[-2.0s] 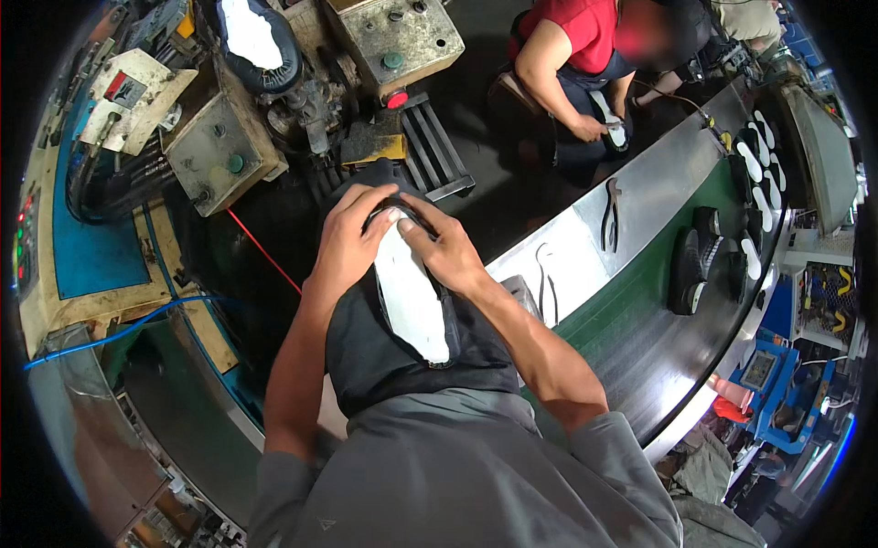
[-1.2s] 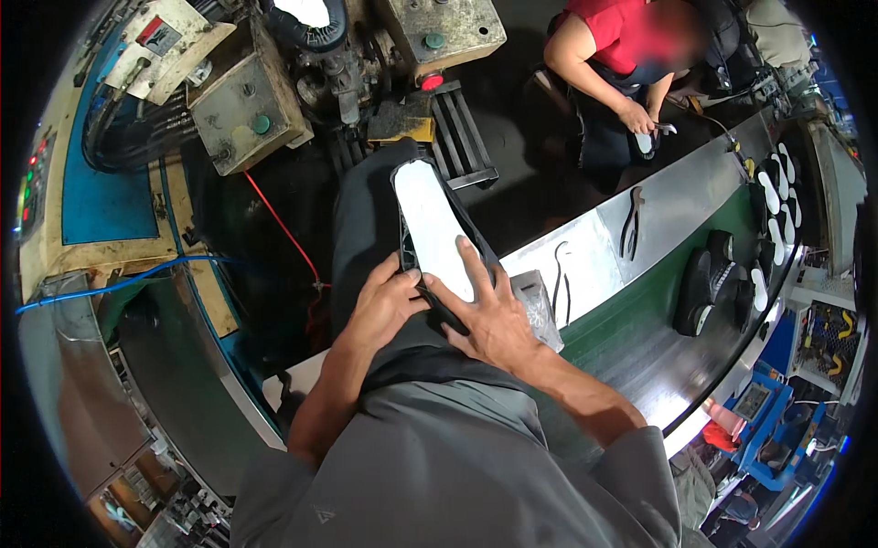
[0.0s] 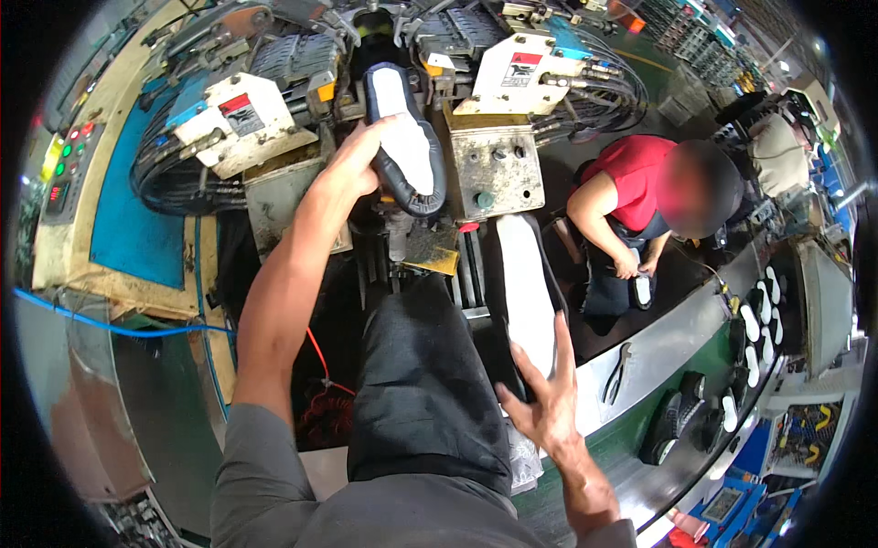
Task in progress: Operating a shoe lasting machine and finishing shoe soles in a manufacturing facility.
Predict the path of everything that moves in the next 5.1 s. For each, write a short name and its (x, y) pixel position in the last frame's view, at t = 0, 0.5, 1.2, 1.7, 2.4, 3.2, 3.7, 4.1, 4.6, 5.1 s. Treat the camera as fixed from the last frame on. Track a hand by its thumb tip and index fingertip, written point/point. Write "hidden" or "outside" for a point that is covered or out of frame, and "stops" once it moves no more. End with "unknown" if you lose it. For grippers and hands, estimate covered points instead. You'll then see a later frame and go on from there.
black shoe with white insole: (525, 301) (400, 117) (386, 124) (380, 71) hidden hidden hidden (397, 73) stops
black shoe with white insole: (403, 137) (293, 303) (336, 351) (360, 322) (368, 292) (298, 400) hidden hidden hidden hidden
black shoe with white insole: (664, 427) (664, 427) (664, 427) (664, 427) (664, 427) (664, 427) (664, 427) (664, 427) (657, 438) (609, 473)
left hand: (395, 112)/(405, 119) (250, 309)/(315, 292) (300, 350)/(355, 344) (328, 322)/(372, 327) (342, 296)/(363, 292) (299, 405)/(311, 390) (256, 328)/(253, 315) (417, 326)/(424, 315) (378, 323)/(384, 315) (446, 357)/(452, 349)
right hand: (507, 389)/(513, 345) (392, 194)/(381, 142) (376, 199)/(368, 149) (366, 112)/(360, 75) (370, 122)/(372, 84) (447, 342)/(443, 326) (538, 387)/(534, 374) (549, 509)/(546, 510) (642, 442)/(655, 443) (578, 477)/(586, 486)

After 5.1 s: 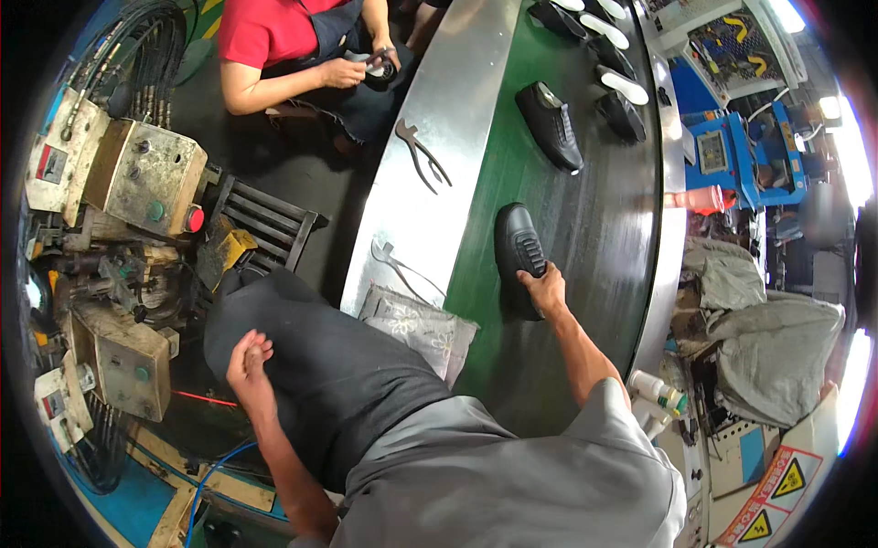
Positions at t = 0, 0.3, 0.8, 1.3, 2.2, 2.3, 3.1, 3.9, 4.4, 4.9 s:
black shoe with white insole: (521, 258) (461, 263) (252, 347) (277, 389) (284, 390) (282, 390) (228, 399) (246, 398) (257, 353) (248, 336)
left hand: (252, 345)/(253, 331) (318, 300)/(335, 290) (242, 365)/(226, 340) (225, 368)/(208, 348) (229, 362)/(224, 342) (228, 363)/(221, 343) (238, 450)/(175, 401) (235, 420)/(205, 390) (251, 376)/(254, 355) (238, 354)/(222, 336)
right hand: (519, 273)/(542, 268) (469, 302)/(490, 269) (263, 369)/(267, 311) (288, 372)/(287, 344) (246, 367)/(239, 320) (246, 368)/(238, 321) (277, 381)/(223, 333) (297, 376)/(239, 363) (278, 348)/(272, 319) (321, 373)/(268, 369)

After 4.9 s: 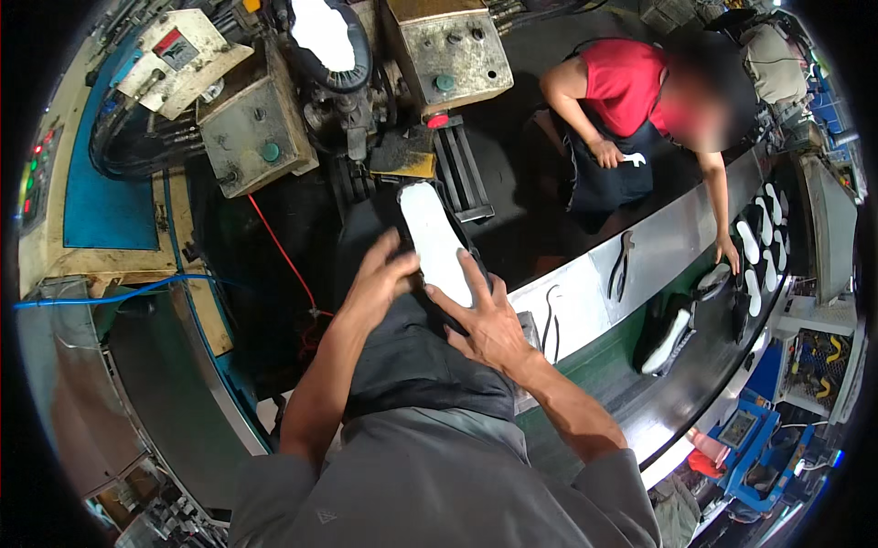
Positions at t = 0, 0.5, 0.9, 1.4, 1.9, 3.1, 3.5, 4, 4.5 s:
black shoe with white insole: (325, 37) (325, 37) (336, 38) (253, 157) (270, 259) (324, 213) (374, 238) (408, 269) (421, 280)
black shoe with white insole: (436, 249) (432, 256) (481, 209) (332, 10) (312, 18) outside hidden hidden hidden
left hand: (412, 250)/(399, 220) (398, 205)/(417, 195) (293, 52)/(308, 52) (191, 152)/(254, 124) (213, 264)/(271, 231) (283, 201)/(310, 193) (341, 233)/(344, 202) (398, 308)/(376, 258) (371, 279)/(375, 256)
right hand: (454, 332)/(429, 289) (469, 330)/(437, 301) (482, 303)/(472, 256) (342, 95)/(323, 41) (312, 92)/(293, 46) (281, 2)/outside (367, 150)/(378, 132) (404, 290)/(431, 236) (528, 276)/(540, 253)

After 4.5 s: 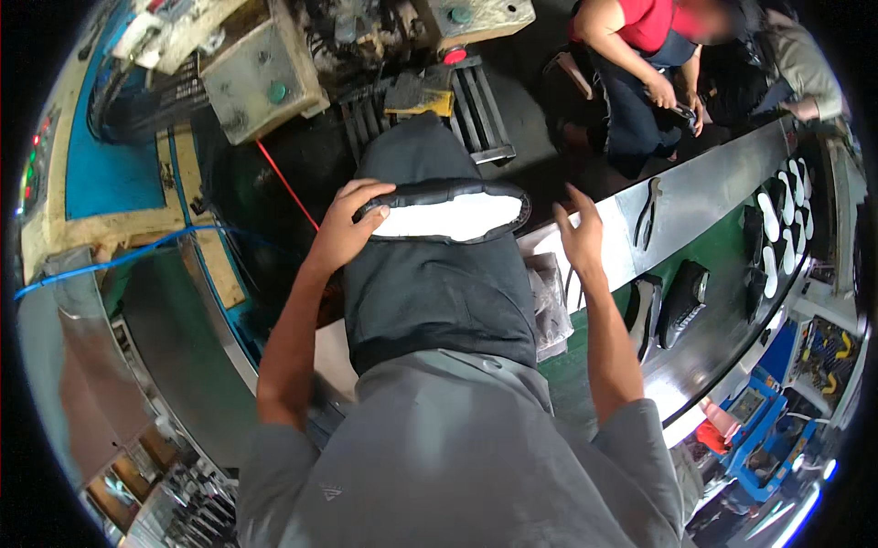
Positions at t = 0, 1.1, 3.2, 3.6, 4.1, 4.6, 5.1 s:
black shoe with white insole: (442, 214) (447, 213) (436, 241) (418, 242) (412, 225) (450, 234) (442, 217)
silver lasting pliers: (571, 285) (415, 219) (477, 188) (501, 168) (597, 279) (611, 284) (611, 284)
left hand: (388, 209)/(393, 186) (404, 240)/(397, 180) (426, 258)/(410, 225) (391, 254)/(413, 239) (352, 261)/(436, 259) (417, 290)/(447, 233) (404, 212)/(379, 137)
right hand: (555, 215)/(569, 191) (444, 238)/(449, 247) (505, 204)/(511, 190) (485, 211)/(495, 193) (583, 294)/(603, 291) (482, 165)/(495, 124) (455, 239)/(454, 177)

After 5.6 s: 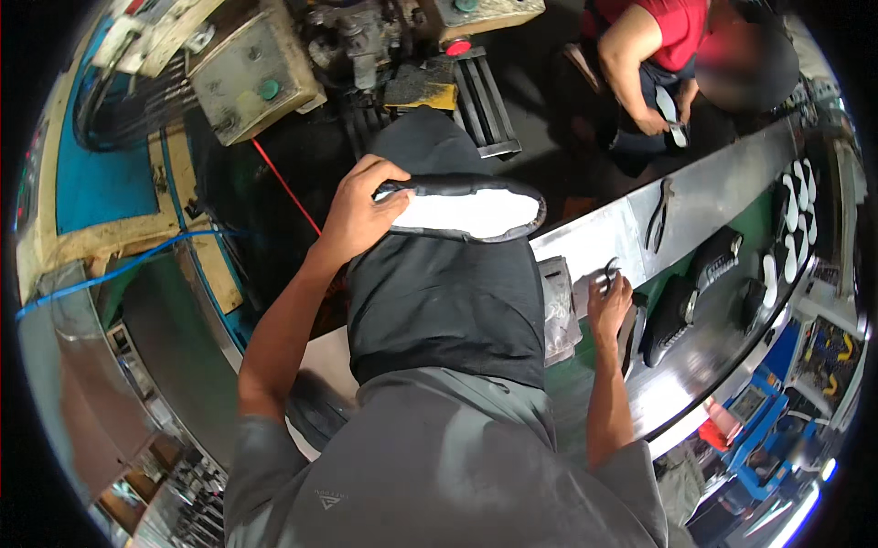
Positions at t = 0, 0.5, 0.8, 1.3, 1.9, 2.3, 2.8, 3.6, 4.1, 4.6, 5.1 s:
black shoe with white insole: (460, 210) (456, 209) (460, 202) (457, 193) (458, 196) (458, 188) (459, 191) (456, 189) (459, 185) (463, 181) (466, 173)
silver lasting pliers: (608, 281) (609, 289) (467, 231) (458, 210) (463, 216) (457, 210) (452, 207) (434, 200) (460, 201) (436, 198) (417, 192)
left hand: (407, 197)/(407, 178) (408, 241)/(413, 177) (414, 234)/(415, 172) (419, 231)/(410, 167) (420, 229)/(409, 168) (421, 224)/(410, 167) (419, 227)/(408, 167) (419, 225)/(404, 162) (421, 208)/(409, 153) (421, 209)/(405, 158) (422, 202)/(400, 158)
right hand: (596, 283)/(619, 267) (613, 281)/(599, 276) (476, 260)/(474, 261) (458, 223)/(468, 247) (463, 240)/(487, 262) (451, 228)/(458, 253) (447, 225)/(456, 248) (434, 219)/(440, 241) (486, 223)/(493, 217) (468, 224)/(476, 210) (450, 225)/(453, 213)

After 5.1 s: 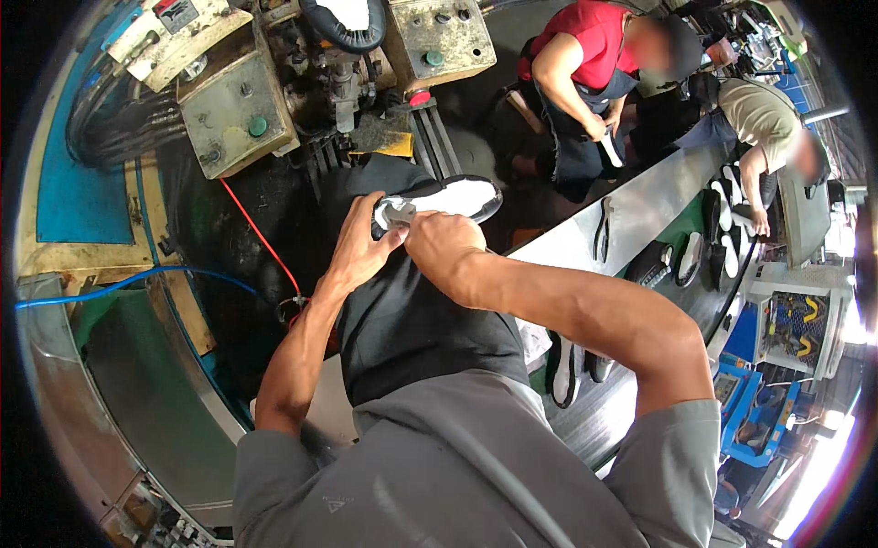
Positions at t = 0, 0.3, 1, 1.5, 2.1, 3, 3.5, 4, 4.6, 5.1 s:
black shoe with white insole: (438, 204) (435, 202) (439, 206) (430, 218) (435, 222) (434, 223) (428, 226) stops
silver lasting pliers: (407, 215) (404, 215) (425, 218) (449, 241) (433, 243) (450, 214) (449, 193) (406, 221) (388, 232) (505, 190)
left hand: (401, 230)/(379, 193) (398, 233)/(377, 193) (407, 235)/(391, 181) (403, 251)/(398, 211) (399, 257)/(393, 210) (401, 266)/(396, 223) (399, 269)/(382, 204) (401, 265)/(382, 198) (398, 264)/(382, 198) (396, 271)/(379, 207)
right hand: (430, 248)/(429, 238) (429, 243)/(434, 236) (439, 235)/(446, 227) (446, 254)/(446, 268) (434, 259)/(447, 268) (436, 230)/(449, 244) (434, 230)/(445, 242) (419, 240)/(432, 242) (409, 245)/(419, 256) (426, 230)/(427, 246)

